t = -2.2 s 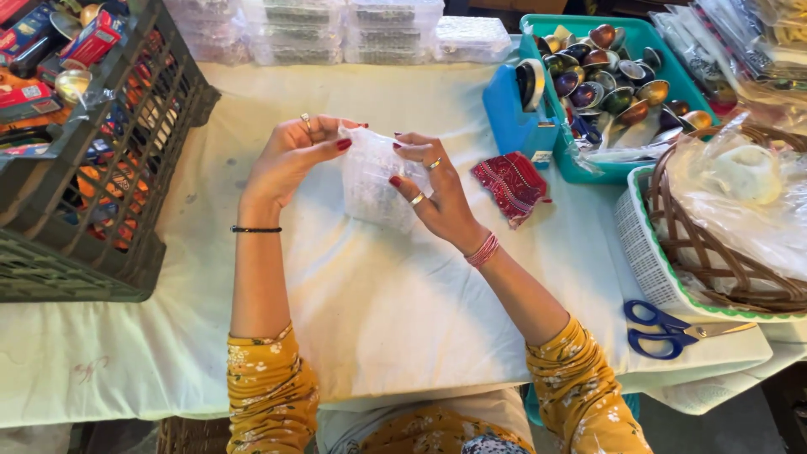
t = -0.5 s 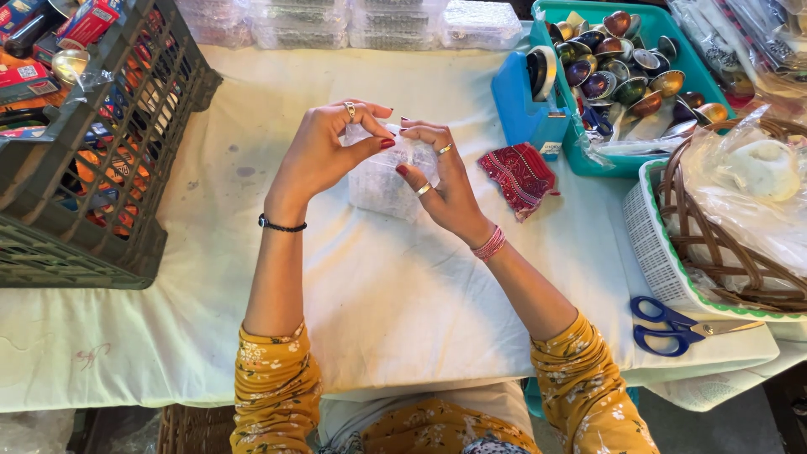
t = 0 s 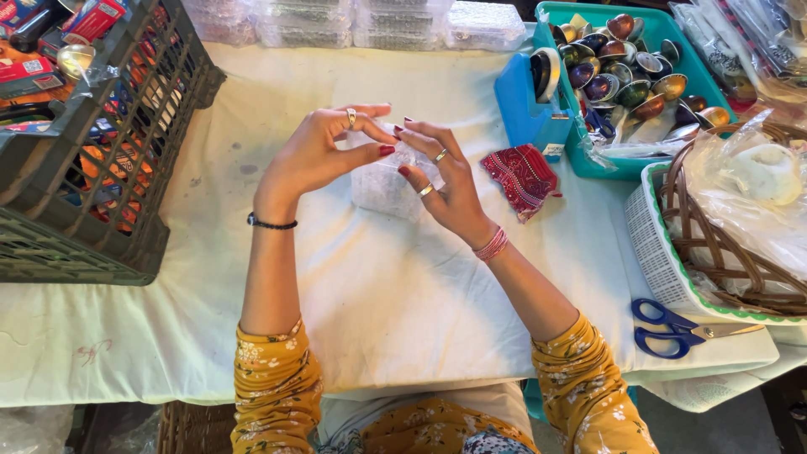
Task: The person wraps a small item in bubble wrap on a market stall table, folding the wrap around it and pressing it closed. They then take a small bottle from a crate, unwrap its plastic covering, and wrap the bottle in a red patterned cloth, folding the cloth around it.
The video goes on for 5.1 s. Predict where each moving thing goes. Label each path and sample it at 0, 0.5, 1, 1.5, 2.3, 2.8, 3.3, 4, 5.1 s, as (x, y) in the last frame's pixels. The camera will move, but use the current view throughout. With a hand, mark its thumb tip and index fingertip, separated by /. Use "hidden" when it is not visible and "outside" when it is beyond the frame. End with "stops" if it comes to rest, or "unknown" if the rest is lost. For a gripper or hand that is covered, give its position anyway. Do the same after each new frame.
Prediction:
bubble-wrapped clear box: (388, 174) (392, 162) (394, 165) (395, 169) (400, 170) (408, 174) (413, 173) stops
left hand: (384, 155)/(391, 141) (358, 128)/(354, 107) (377, 120)/(379, 111) (378, 126)/(382, 96) (391, 123)/(404, 109) (401, 135)/(401, 141) (397, 132)/(416, 114) (422, 140)/(402, 156) (408, 147)/(400, 157)
right hand: (401, 172)/(399, 134) (409, 164)/(395, 138) (415, 160)/(404, 136) (417, 162)/(404, 139) (414, 157)/(419, 135) (417, 160)/(418, 133) (422, 155)/(437, 127) (546, 81)/(552, 75) (566, 105)/(564, 104)

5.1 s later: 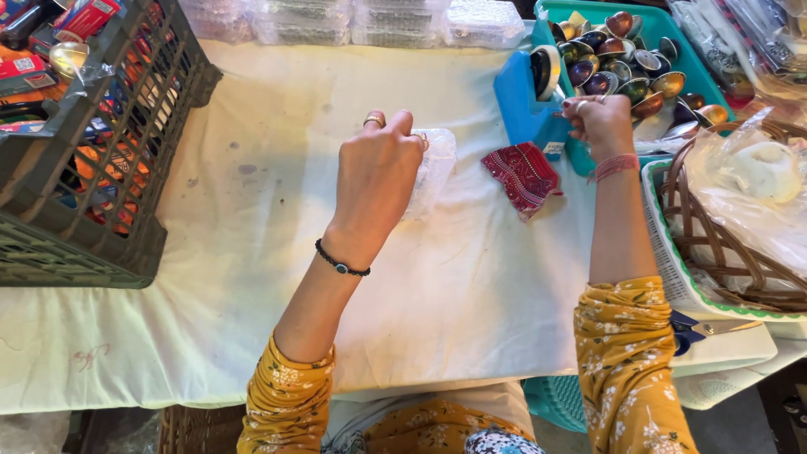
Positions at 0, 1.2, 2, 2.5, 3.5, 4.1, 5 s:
bubble-wrapped clear box: (425, 172) (424, 171) (432, 178) (412, 178) (430, 179) (422, 180) (408, 172)
strip of clear tape: (564, 103) (557, 116) (437, 136) (430, 143) hidden hidden hidden
left hand: (415, 148)/(406, 159) (403, 137)/(421, 131) (421, 145)/(409, 154) (404, 152)/(418, 141) (430, 162)/(421, 142) (422, 154)/(415, 123) (410, 158)/(389, 103)
right hand: (569, 106)/(567, 104) (557, 118)/(579, 107) (447, 138)/(460, 116) (439, 148)/(452, 122) (456, 166)/(473, 155) (442, 190)/(446, 132) (430, 184)/(415, 123)

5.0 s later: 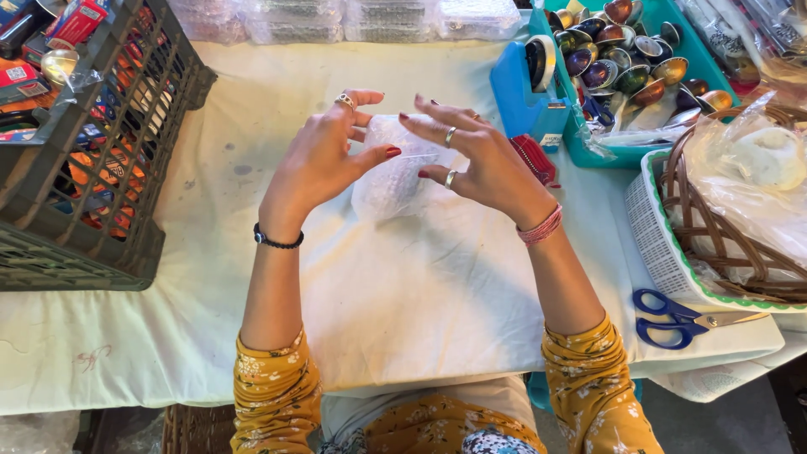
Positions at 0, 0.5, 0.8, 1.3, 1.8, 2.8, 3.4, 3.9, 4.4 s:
bubble-wrapped clear box: (397, 168) (397, 169) (418, 126) (409, 127) (390, 134) (403, 162) (390, 171) (423, 97) outside
left hand: (398, 154)/(376, 99) (410, 157)/(382, 83) (395, 142)/(329, 79) (381, 154)/(329, 91) (320, 92)/(342, 123) (362, 112)/(382, 128) (341, 122)/(347, 129) (327, 114)/(328, 109) (335, 116)/(338, 109)
right hand: (420, 180)/(401, 119) (421, 168)/(400, 116) (456, 121)/(473, 71) (464, 124)/(479, 89) (433, 158)/(434, 107) (444, 127)/(435, 123) (379, 176)/(359, 138) (408, 87)/(401, 45) outside

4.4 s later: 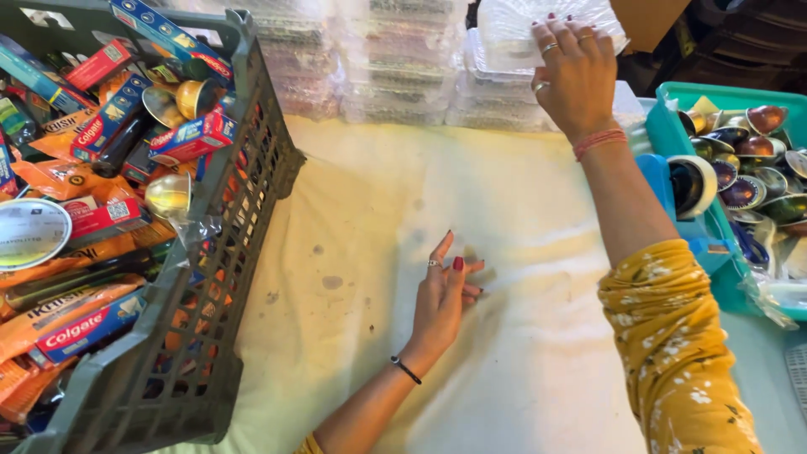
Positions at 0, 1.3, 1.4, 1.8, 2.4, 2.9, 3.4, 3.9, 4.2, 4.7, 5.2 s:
bubble-wrapped clear box: (545, 28) (509, 32) (509, 32) (509, 32) (509, 32) (509, 32) hidden hidden hidden hidden hidden
small Colgate toothpaste box: hidden hidden hidden hidden hidden hidden hidden hidden (111, 131) (576, 325) (548, 330)
dark capsule and orange sachet bunch: hidden hidden hidden hidden hidden hidden (47, 230) (78, 218) (59, 175) (549, 348) (517, 340)
left hand: (459, 261)/(449, 234) (495, 291)/(482, 255) (510, 306)/(501, 274) (592, 412)/(586, 346) (607, 379)/(621, 324) (93, 245)/outside (118, 262)/(34, 234) (119, 262)/(59, 228) (66, 210)/(48, 170) (552, 359)/(555, 319) (533, 371)/(520, 340)
right hand: (547, 69)/(538, 28) (539, 210)/(538, 194) (543, 219)/(542, 202) (571, 259)/(567, 241) (796, 268)/(803, 263) (739, 289)/(796, 274) (537, 384)/(530, 349) (547, 383)/(542, 352) (548, 385)/(545, 354) (543, 388)/(588, 336) (567, 363)/(573, 333)

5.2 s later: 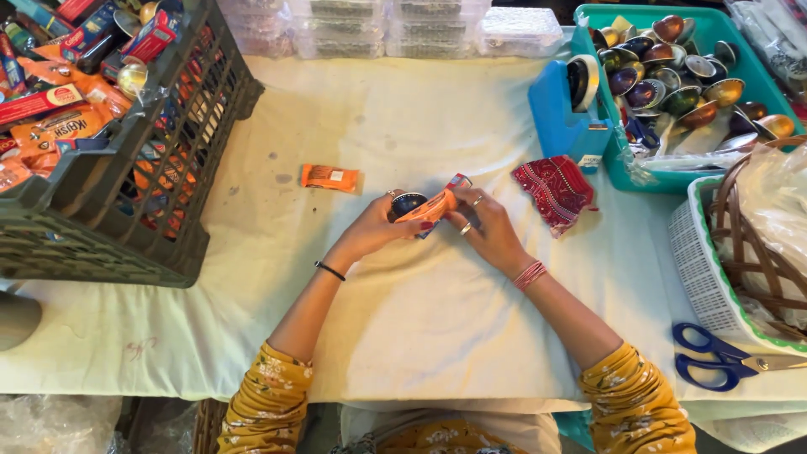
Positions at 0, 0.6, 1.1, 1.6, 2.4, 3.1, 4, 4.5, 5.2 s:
small Colgate toothpaste box: (445, 202) (438, 180) (372, 211) stops
dark capsule and orange sachet bunch: (416, 207) (406, 193) (312, 137) (25, 106) hidden hidden hidden hidden hidden
left hand: (426, 227)/(422, 210) (426, 203)/(416, 182) (334, 169)/(313, 138) outside (67, 150)/(59, 167) (76, 63)/(54, 16) (87, 85)/(66, 67) unknown
right hand: (449, 215)/(452, 191) (438, 230)/(461, 186) (433, 234)/(450, 193) (430, 233)/(444, 192) (438, 238)/(450, 199) (432, 238)/(442, 197) (435, 241)/(443, 200) stops

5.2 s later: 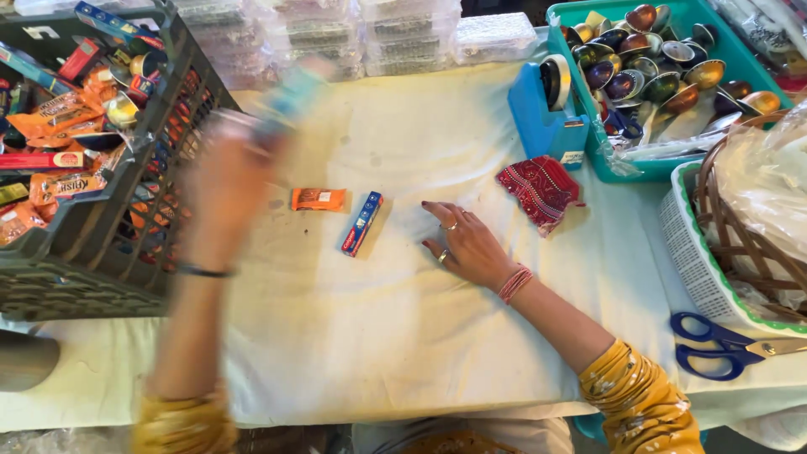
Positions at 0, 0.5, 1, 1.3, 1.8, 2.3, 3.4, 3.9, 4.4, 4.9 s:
red patterned cloth: (540, 190) (540, 190) (540, 190) (540, 190) (529, 182) (456, 231) (435, 207) stops
small dark bottle: hidden (416, 234) (416, 234) (416, 234) (423, 217) (439, 229) (417, 238) (421, 248) (422, 241) (423, 236)
orange sachet: (318, 199) (278, 193) (252, 189) stops
blue and red Colgate toothpaste box: (285, 103) (349, 177) (182, 113) (67, 175) (67, 175) (67, 175) (67, 175) (67, 175) (67, 175) hidden
left hand: (263, 162)/(249, 160) (350, 193)/(332, 201) (187, 162)/(214, 165) (129, 168)/(186, 164) (437, 251)/(431, 210) (423, 253)/(427, 203) (417, 232)/(421, 208) (422, 237)/(412, 205) (422, 242)/(418, 206) (422, 242)/(426, 217)
right hand: (426, 244)/(426, 203) (432, 242)/(432, 201) (431, 242)/(435, 200) (431, 239)/(437, 198) (526, 188)/(544, 172) (444, 259)/(435, 243) (444, 249)/(422, 219) (442, 250)/(430, 214) (444, 244)/(436, 206) (447, 234)/(436, 198)

